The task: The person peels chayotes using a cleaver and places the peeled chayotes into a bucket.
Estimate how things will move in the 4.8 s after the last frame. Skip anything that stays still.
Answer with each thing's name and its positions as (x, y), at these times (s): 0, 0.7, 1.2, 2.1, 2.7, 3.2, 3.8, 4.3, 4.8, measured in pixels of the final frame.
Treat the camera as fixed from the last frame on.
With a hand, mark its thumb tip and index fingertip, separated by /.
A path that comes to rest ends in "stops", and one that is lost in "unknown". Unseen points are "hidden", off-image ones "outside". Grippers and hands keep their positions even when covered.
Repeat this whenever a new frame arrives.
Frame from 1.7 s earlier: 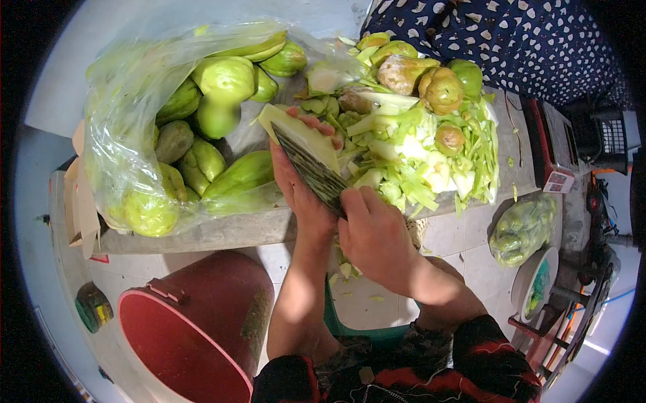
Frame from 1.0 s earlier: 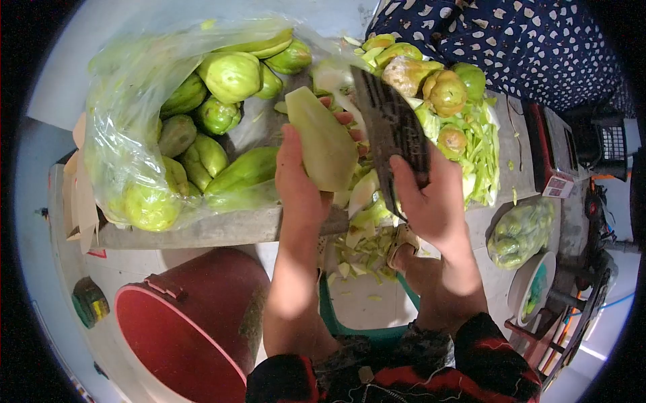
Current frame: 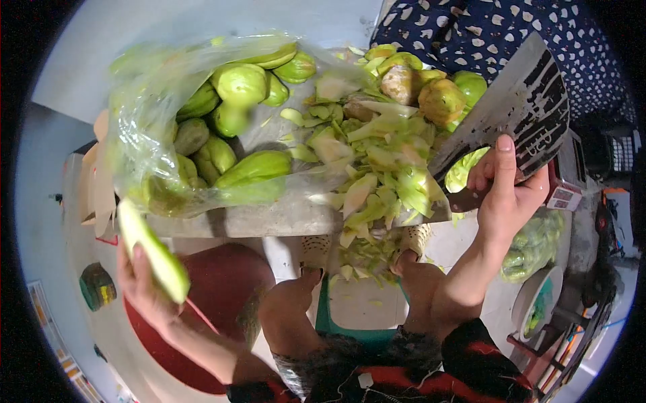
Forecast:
dark metal cleaver: (511, 119) (512, 121) (517, 121) (486, 123) (372, 217) (425, 172) (450, 155) (447, 194) (378, 216)
large green chayote: (254, 173) (254, 173) (272, 174) (362, 157) (372, 160) (374, 170) (359, 163) (293, 136) (359, 148)
left hand: (136, 243)/(133, 227) (209, 236)/(192, 214) (276, 207)/(273, 146) (364, 163)/(366, 123) (379, 174)/(362, 131) (392, 200)/(363, 134) (371, 184)/(353, 121) (278, 169)/(325, 122) (364, 155)/(357, 119)
right hand: (505, 136)/(502, 149) (509, 138)/(510, 148) (508, 140)/(510, 150) (477, 162)/(489, 162) (400, 240)/(392, 221) (442, 200)/(444, 190) (471, 205)/(479, 196) (463, 246)/(472, 235) (418, 243)/(414, 227)

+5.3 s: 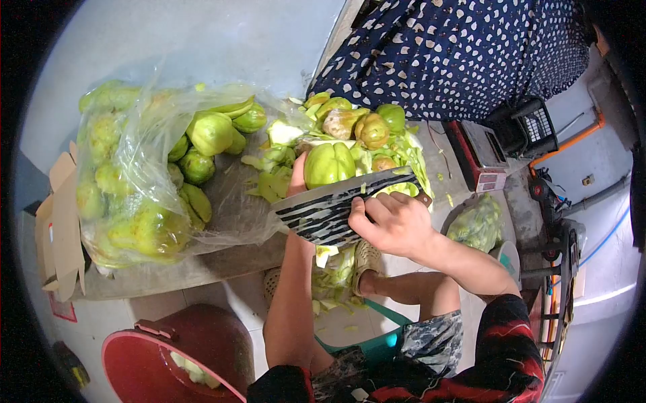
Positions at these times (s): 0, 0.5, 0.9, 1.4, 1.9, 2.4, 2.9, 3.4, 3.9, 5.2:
dark metal cleaver: (335, 208) (362, 187) (351, 207) (373, 173) (392, 179) (374, 194) (337, 206) (327, 202) (336, 202) (348, 187)
large green chayote: (329, 169) (333, 169) (340, 172) (323, 181) (302, 175) (292, 176) (298, 173) (299, 172) (310, 171) (316, 175)
left hand: (328, 167)/(318, 145) (353, 198)/(315, 154) (336, 174)/(326, 152) (351, 193)/(317, 159) (273, 168)/(301, 153) (264, 173)/(290, 154) (274, 164)/(292, 155) (276, 163)/(298, 156) (288, 160)/(307, 155) (296, 164)/(311, 158)
right hand: (370, 218)/(362, 207) (394, 205)/(391, 196) (384, 209)/(382, 199) (401, 192)/(398, 181) (408, 210)/(411, 188) (394, 219)/(395, 206) (356, 215)/(355, 203) (345, 202)/(347, 199) (354, 200)/(358, 203) (365, 207)/(363, 187)

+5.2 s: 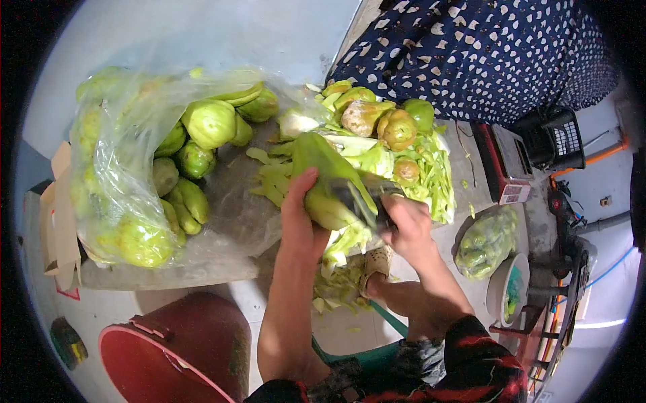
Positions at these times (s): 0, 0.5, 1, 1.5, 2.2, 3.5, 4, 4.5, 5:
dark metal cleaver: (363, 199) (369, 198) (367, 230) (378, 188) (373, 195) (378, 209) (392, 170) (382, 203) (373, 212)
large green chayote: (327, 183) (337, 190) (346, 178) (344, 194) (317, 180) (358, 175) (352, 193) (349, 182) (354, 177)
left hand: (303, 170)/(322, 161) (319, 178)/(334, 169) (330, 181)/(348, 176) (324, 183)/(342, 172) (272, 174)/(307, 150) (360, 209)/(344, 150) (349, 222)/(345, 161) (352, 213)/(342, 150) (353, 210)/(345, 153)
right hand: (381, 224)/(382, 201) (386, 223)/(389, 201) (390, 247)/(393, 222) (388, 214)/(393, 195) (385, 211)/(396, 209) (399, 209)/(406, 212) (410, 187)/(416, 184) (400, 220)/(407, 199) (396, 224)/(399, 208)

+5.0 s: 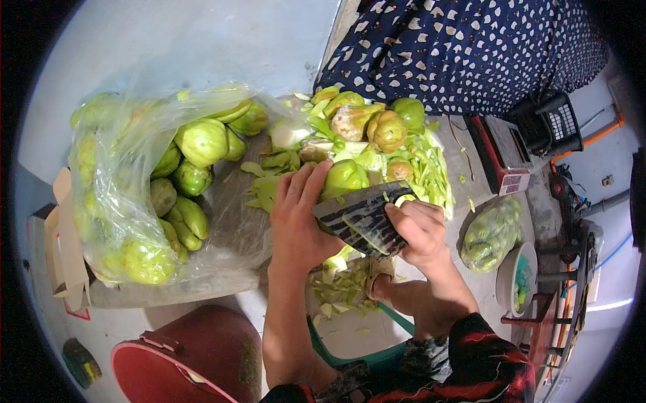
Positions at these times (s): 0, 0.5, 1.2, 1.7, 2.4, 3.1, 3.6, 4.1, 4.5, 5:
dark metal cleaver: (363, 218) (368, 217) (371, 210) (341, 247) (352, 219) (359, 201) (386, 179) (354, 218) (358, 207) (356, 221)
large green chayote: (342, 184) (345, 187) (301, 191) (310, 190) (295, 192) (323, 206) (334, 211) (310, 189) (302, 195) (316, 204)
left hand: (345, 217)/(330, 162) (345, 220)/(334, 165) (255, 202)/(293, 164) (279, 193)/(308, 166) (259, 194)/(291, 164) (287, 206)/(323, 171) (299, 207)/(336, 175) (272, 189)/(298, 168) (270, 191)/(294, 170) (288, 204)/(313, 178)
right hand: (388, 227)/(389, 211) (386, 231)/(389, 209) (383, 211)/(392, 210) (362, 230)/(372, 244) (373, 229)/(371, 213) (372, 222)/(381, 211) (391, 195)/(395, 189) (374, 220)/(378, 219) (372, 228)/(375, 204) (375, 235)/(377, 215)

